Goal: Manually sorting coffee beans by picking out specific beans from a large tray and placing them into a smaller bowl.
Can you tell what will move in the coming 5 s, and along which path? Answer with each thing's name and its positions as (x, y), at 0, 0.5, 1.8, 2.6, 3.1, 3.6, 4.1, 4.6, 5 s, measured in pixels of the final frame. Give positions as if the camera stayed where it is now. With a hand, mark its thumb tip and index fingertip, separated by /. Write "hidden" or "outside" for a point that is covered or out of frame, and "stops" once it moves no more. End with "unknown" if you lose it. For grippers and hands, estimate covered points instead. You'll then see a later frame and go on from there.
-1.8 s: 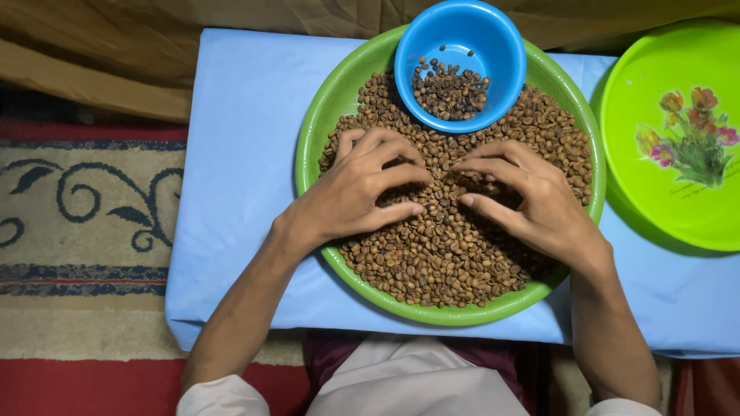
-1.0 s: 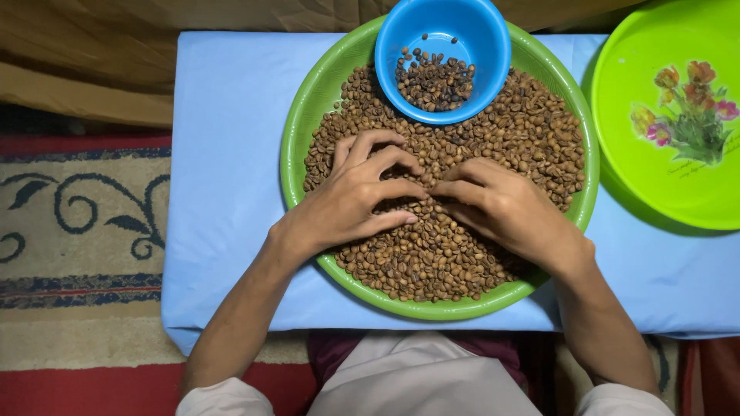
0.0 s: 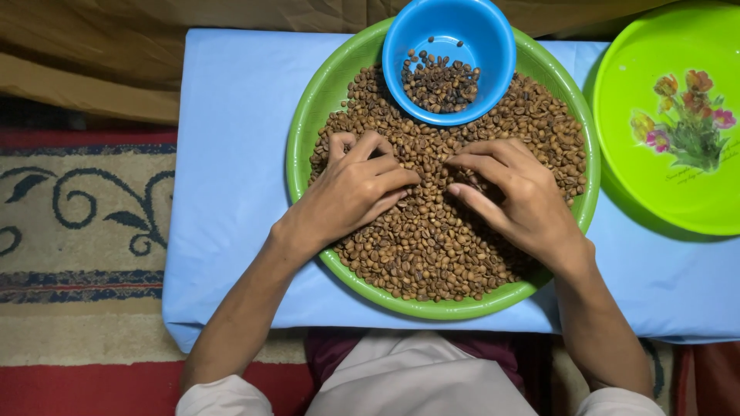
left hand: (402, 196)/(419, 176) (394, 189)/(413, 175) (412, 189)/(423, 182) (418, 207)/(416, 192) (417, 214)/(416, 191) (401, 182)/(405, 173) (407, 190)/(409, 186) (421, 219)/(429, 194) (419, 220)/(421, 198)
right hand: (455, 190)/(453, 160) (474, 193)/(451, 170) (470, 182)/(459, 174) (447, 220)/(444, 206) (458, 208)/(450, 194) (456, 192)/(460, 182) (459, 194)/(453, 187) (494, 176)/(490, 152) (498, 163)/(500, 139)

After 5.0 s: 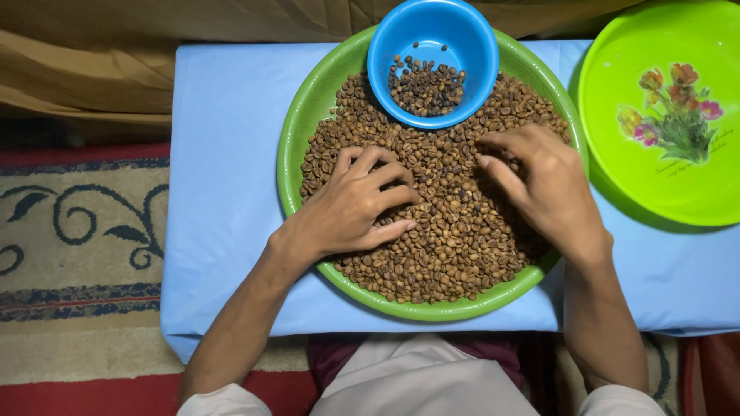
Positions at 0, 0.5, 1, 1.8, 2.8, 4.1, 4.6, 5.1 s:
left hand: (410, 221)/(411, 198) (410, 215)/(406, 193) (407, 206)/(408, 192) (407, 206)/(405, 198) (402, 214)/(401, 215) (409, 209)/(405, 209) (411, 203)/(412, 186) (401, 162)/(405, 156)
right hand: (486, 161)/(488, 137) (456, 184)/(446, 161) (486, 173)/(462, 153) (439, 222)/(433, 209) (441, 210)/(433, 206) (452, 201)/(438, 196) (445, 200)/(436, 190) (456, 150)/(456, 138)

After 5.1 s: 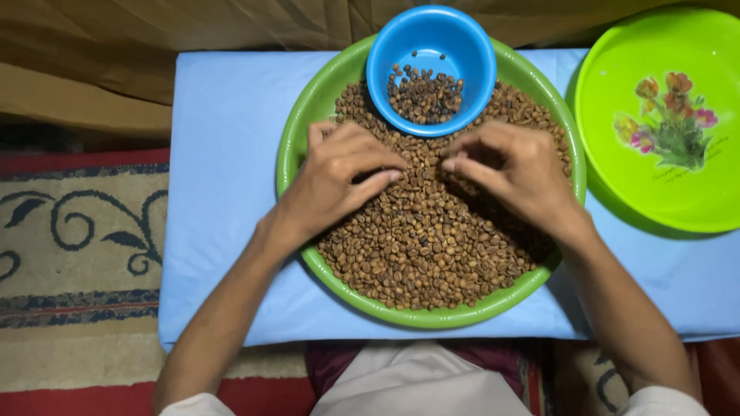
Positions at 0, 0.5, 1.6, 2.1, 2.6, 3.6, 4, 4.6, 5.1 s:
left hand: (400, 174)/(404, 167) (406, 80)/(431, 60) (402, 221)/(398, 212) (400, 217)/(400, 209) (402, 218)/(413, 201) (406, 222)/(410, 211) (403, 217)/(409, 200) (428, 214)/(426, 208) (417, 212)/(418, 204)
right hand: (455, 162)/(455, 150) (489, 127)/(487, 110) (430, 216)/(428, 202) (424, 238)/(422, 226) (451, 224)/(441, 200) (451, 215)/(441, 199) (453, 214)/(441, 202) (445, 213)/(446, 202) (446, 211)/(445, 204)

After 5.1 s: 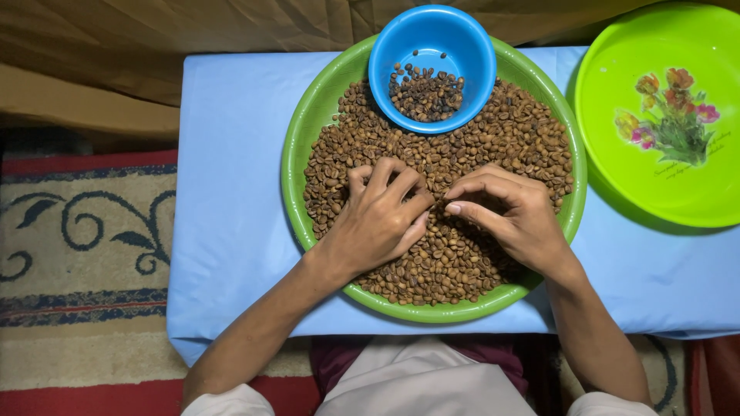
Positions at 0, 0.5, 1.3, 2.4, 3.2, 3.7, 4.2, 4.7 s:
left hand: (422, 209)/(423, 202) (420, 202)/(418, 197) (412, 95)/(419, 81) (376, 207)/(380, 200) (382, 202)/(390, 194) (376, 198)/(390, 191) (395, 216)/(394, 198) (382, 198)/(389, 190)
right hand: (452, 208)/(451, 201) (459, 201)/(460, 192) (456, 94)/(450, 68) (437, 199)/(427, 186) (453, 186)/(437, 173) (426, 214)/(425, 201) (413, 200)/(410, 181) (435, 189)/(420, 183)

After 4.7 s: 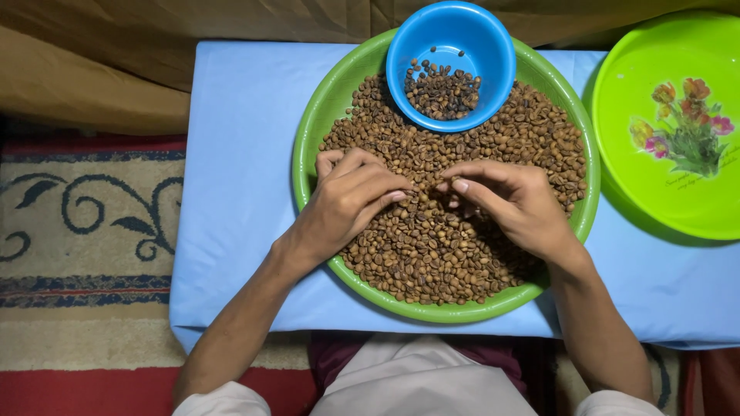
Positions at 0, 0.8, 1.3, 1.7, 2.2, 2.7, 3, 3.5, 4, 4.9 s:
brown coffee bean: hidden hidden hidden hidden hidden hidden hidden (453, 192) (454, 185) (465, 183)
left hand: (403, 194)/(411, 186) (393, 195)/(408, 178) (390, 191)/(408, 174) (386, 186)/(407, 169) (389, 190)/(392, 183) (409, 218)/(409, 208) (402, 197)/(408, 194) (406, 198)/(413, 194) (405, 197)/(413, 189) (403, 193)/(410, 188)
right hand: (458, 186)/(442, 180) (469, 198)/(445, 149) (474, 202)/(442, 161) (477, 186)/(452, 165) (437, 198)/(417, 189) (458, 220)/(444, 190) (443, 195)/(430, 187) (448, 206)/(441, 191) (467, 190)/(443, 177) (470, 195)/(465, 176)

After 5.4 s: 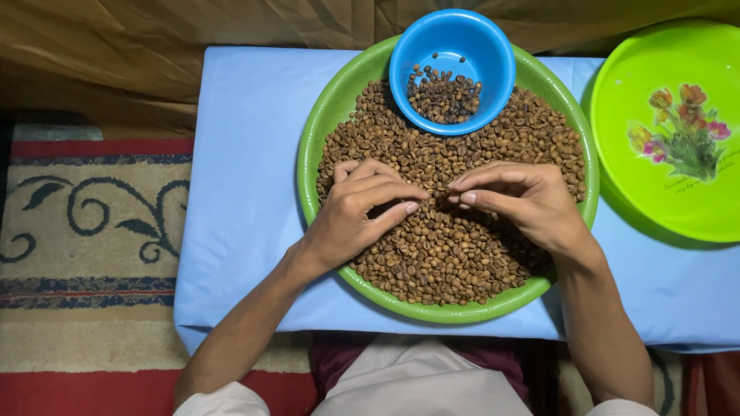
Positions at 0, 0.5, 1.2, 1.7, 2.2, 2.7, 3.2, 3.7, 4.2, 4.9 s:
left hand: (413, 205)/(423, 197) (417, 214)/(420, 202) (405, 202)/(410, 185) (413, 201)/(420, 193) (410, 206)/(414, 195) (410, 196)/(413, 190) (396, 188)/(403, 180) (409, 206)/(413, 185) (409, 204)/(411, 186) (398, 220)/(399, 208)
right hand: (467, 201)/(459, 190) (465, 213)/(456, 200) (477, 107)/(465, 90) (450, 199)/(448, 186) (448, 215)/(443, 193) (458, 190)/(451, 180) (432, 183)/(427, 172) (451, 192)/(440, 187) (449, 201)/(441, 191) (474, 116)/(463, 93)

